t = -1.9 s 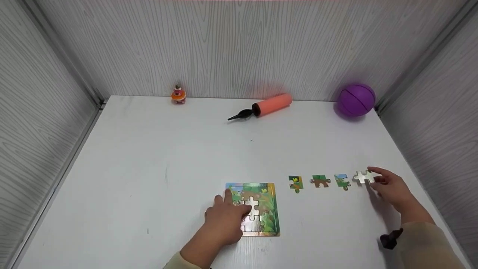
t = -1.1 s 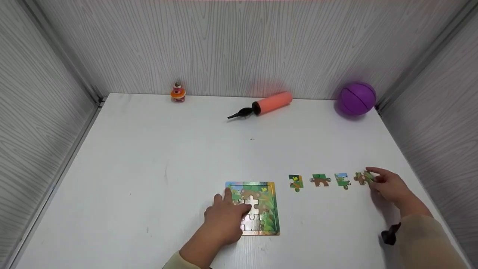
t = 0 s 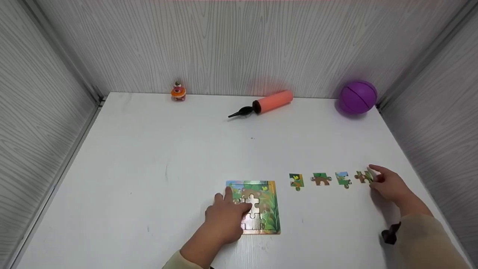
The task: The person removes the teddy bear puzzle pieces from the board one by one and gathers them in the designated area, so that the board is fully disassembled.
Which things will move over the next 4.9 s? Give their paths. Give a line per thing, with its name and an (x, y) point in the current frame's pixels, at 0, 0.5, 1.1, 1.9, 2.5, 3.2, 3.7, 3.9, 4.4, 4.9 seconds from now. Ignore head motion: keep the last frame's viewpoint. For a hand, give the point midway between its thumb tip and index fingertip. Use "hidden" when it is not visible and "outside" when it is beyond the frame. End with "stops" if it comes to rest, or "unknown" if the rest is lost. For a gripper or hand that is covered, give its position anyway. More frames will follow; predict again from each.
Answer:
brown two-tab puzzle piece: (252, 205) (252, 205) (252, 205) (252, 205) (252, 205) (252, 205) (252, 205) (253, 204) (264, 205) (283, 207)
right hand: (367, 172) (347, 160) (275, 179) (254, 204) (255, 205) (256, 203) (257, 202) (257, 202) (267, 201) (284, 202)

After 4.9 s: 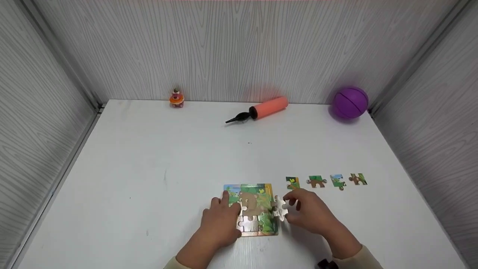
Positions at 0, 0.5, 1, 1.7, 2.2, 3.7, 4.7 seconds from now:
brown two-tab puzzle piece: (280, 208) (295, 211) stops
left hand: (237, 219) (238, 219) (238, 220) (238, 219) (238, 220) (233, 208) (233, 206)
right hand: (281, 204) (297, 208) (299, 207) (298, 207) (298, 208) (242, 213) (237, 208)

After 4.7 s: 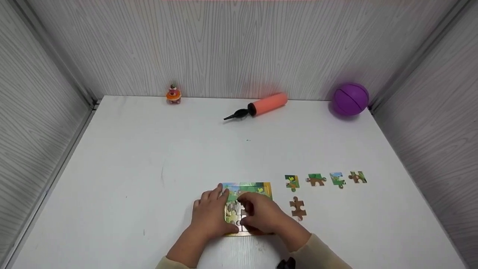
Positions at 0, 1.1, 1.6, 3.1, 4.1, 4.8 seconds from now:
bear snout puzzle piece: (234, 207) (238, 207) (238, 206) (291, 200) (325, 199) (324, 206)
right hand: (235, 207) (237, 205) (236, 203) (288, 198) (324, 194) (323, 201)

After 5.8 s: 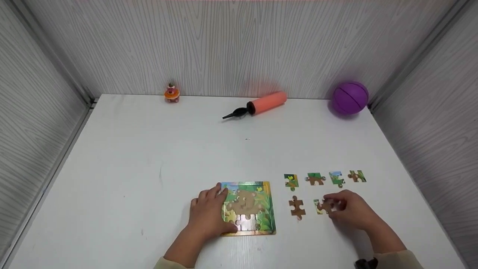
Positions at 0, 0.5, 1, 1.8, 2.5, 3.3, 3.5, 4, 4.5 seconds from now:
right hand: (323, 204) (323, 202) (308, 193) (263, 221) (263, 223) (264, 222) (264, 223) (263, 219) (263, 216)

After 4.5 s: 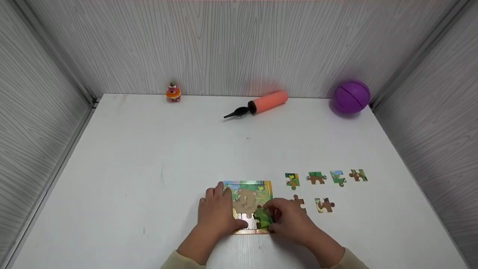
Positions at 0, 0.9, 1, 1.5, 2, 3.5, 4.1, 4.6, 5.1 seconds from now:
green leafy corner puzzle piece: (262, 218) (304, 200) (313, 197) (340, 193) (353, 197) (351, 203) stops
right hand: (264, 215) (304, 198) (313, 195) (341, 191) (354, 194) (350, 201) (349, 199) (323, 190) (257, 219)

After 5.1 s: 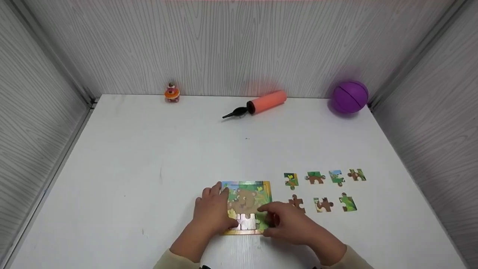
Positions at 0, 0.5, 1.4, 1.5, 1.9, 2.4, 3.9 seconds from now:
pink and brown puzzle piece: (246, 222) (246, 222) (246, 223) (245, 223) (246, 223) (246, 224) (316, 186)
right hand: (256, 219) (250, 224) (248, 222) (248, 223) (248, 224) (248, 224) (316, 184)

